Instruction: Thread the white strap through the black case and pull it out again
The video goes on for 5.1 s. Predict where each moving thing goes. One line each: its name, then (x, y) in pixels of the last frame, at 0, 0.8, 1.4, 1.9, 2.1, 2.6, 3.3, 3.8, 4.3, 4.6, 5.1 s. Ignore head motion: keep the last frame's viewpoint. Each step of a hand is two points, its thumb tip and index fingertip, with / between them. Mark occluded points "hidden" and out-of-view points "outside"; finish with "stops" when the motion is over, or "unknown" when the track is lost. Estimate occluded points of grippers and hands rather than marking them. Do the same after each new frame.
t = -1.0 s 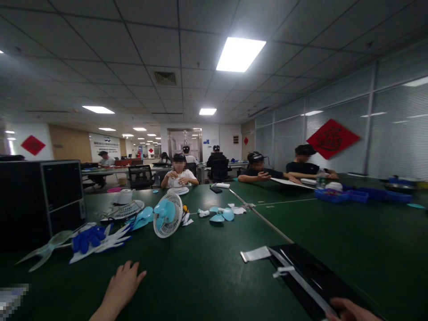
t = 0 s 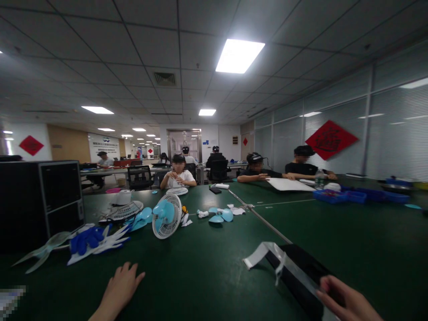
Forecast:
black glossy case: (309, 280) (309, 280) (306, 281) (305, 274) (291, 265) (200, 291) (195, 290) (190, 290) (191, 294) stops
white strap: hidden (243, 228) (243, 234) (243, 234) (243, 234) (243, 234) (243, 233) (249, 229) (236, 215) (195, 252) (189, 274)
left hand: (142, 273)/(137, 266) (142, 273)/(138, 265) (142, 272)/(138, 266) (142, 272)/(138, 265) (142, 273)/(138, 265) (158, 268)/(155, 257) unknown

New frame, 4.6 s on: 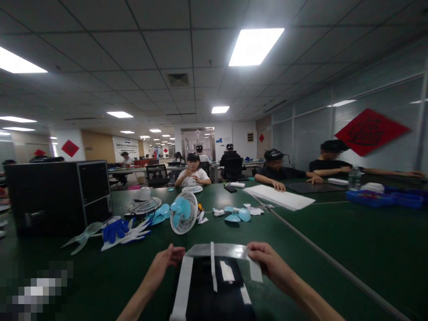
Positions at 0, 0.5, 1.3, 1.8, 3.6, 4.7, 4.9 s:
white strap: (213, 251) (208, 271) (207, 296) stops
left hand: (174, 243)/(184, 248) (191, 266)/(185, 281) (187, 293)/(180, 308) (185, 295)/(178, 308) (195, 302)/(206, 305) (189, 302)/(207, 305) (190, 301)/(207, 307)
right hand: (246, 253)/(247, 258) (237, 267)/(238, 274) (240, 287)/(237, 289) (242, 290)/(238, 290) outside outside outside

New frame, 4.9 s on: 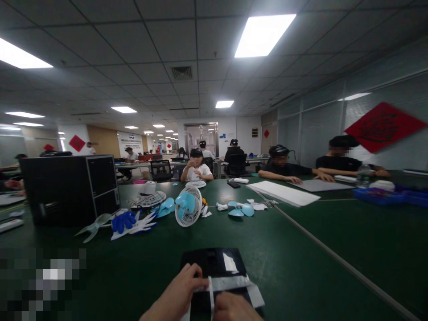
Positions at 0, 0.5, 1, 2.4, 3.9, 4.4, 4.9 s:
black glossy case: (215, 282) (215, 282) (215, 282) (215, 282) (220, 280) (334, 286) (352, 299)
white strap: (212, 284) (212, 285) (212, 285) (212, 285) (216, 281) (311, 268) (320, 276)
left hand: (196, 288)/(212, 294) (196, 287)/(212, 293) (196, 288)/(212, 293) (194, 291)/(201, 293) (164, 265)/(159, 256) (164, 267)/(158, 258) (161, 267)/(156, 258)
right hand: outside (210, 319)/outside outside (249, 306)/(237, 284) (221, 254)/(219, 252) (330, 257)/(332, 264) (363, 283)/(371, 295)

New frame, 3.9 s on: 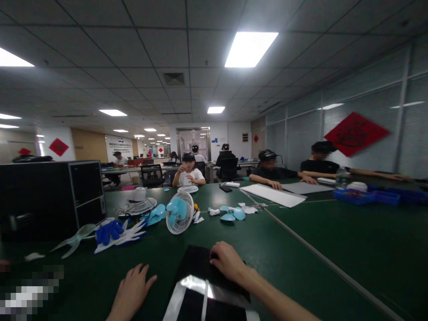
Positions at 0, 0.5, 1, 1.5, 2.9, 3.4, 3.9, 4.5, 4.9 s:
black glossy case: (211, 287) (317, 284) (333, 296) (333, 296) (333, 296) (333, 296) (331, 291) (251, 276) (206, 283)
white strap: (207, 289) (298, 268) (306, 275) (308, 276) (267, 215) (261, 234) stops
right hand: (212, 260)/(211, 258) (314, 256)/(316, 263) (343, 279)/(349, 290) outside (280, 234)/(273, 232) (291, 246)/(290, 244) (332, 269)/(330, 270) (250, 253)/(246, 250) (209, 263)/(205, 257)

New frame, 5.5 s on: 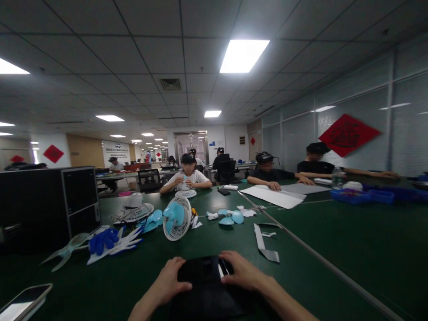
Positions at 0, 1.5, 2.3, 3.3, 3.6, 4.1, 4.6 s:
white strap: (259, 238) (225, 225) (209, 283) (208, 293) stops
left hand: (190, 285)/(187, 261) (174, 244)/(177, 237) (190, 288)/(185, 293) (184, 299)/(181, 302) (183, 299)/(181, 302) (189, 302)/(210, 298) (190, 300)/(209, 299)
right hand: (224, 284)/(218, 257) (253, 239)/(251, 244) (242, 279)/(242, 280) (238, 285)/(237, 285) (239, 286)/(236, 284) (238, 285)/(237, 280) outside

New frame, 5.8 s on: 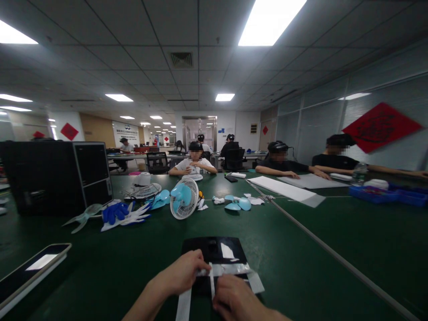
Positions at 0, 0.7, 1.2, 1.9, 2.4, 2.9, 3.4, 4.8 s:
black glossy case: (215, 268) (215, 268) (215, 268) (215, 268) (215, 268) (216, 271) (250, 269) (360, 305)
white strap: (213, 269) (212, 269) (212, 270) (213, 271) (213, 270) (212, 269) (245, 256) (328, 278)
left hand: (195, 272)/(214, 274) (204, 271)/(212, 274) (204, 272)/(213, 278) (191, 272)/(198, 272) (189, 253)/(187, 258) (165, 240)/(165, 242) (166, 245)/(165, 243) (166, 246)/(166, 243)
right hand: (216, 307)/(215, 311) (215, 298)/(207, 292) (217, 301)/(205, 281) (247, 275)/(242, 279) (241, 260)/(236, 260) (213, 248)/(210, 243) (253, 238)/(251, 237) outside

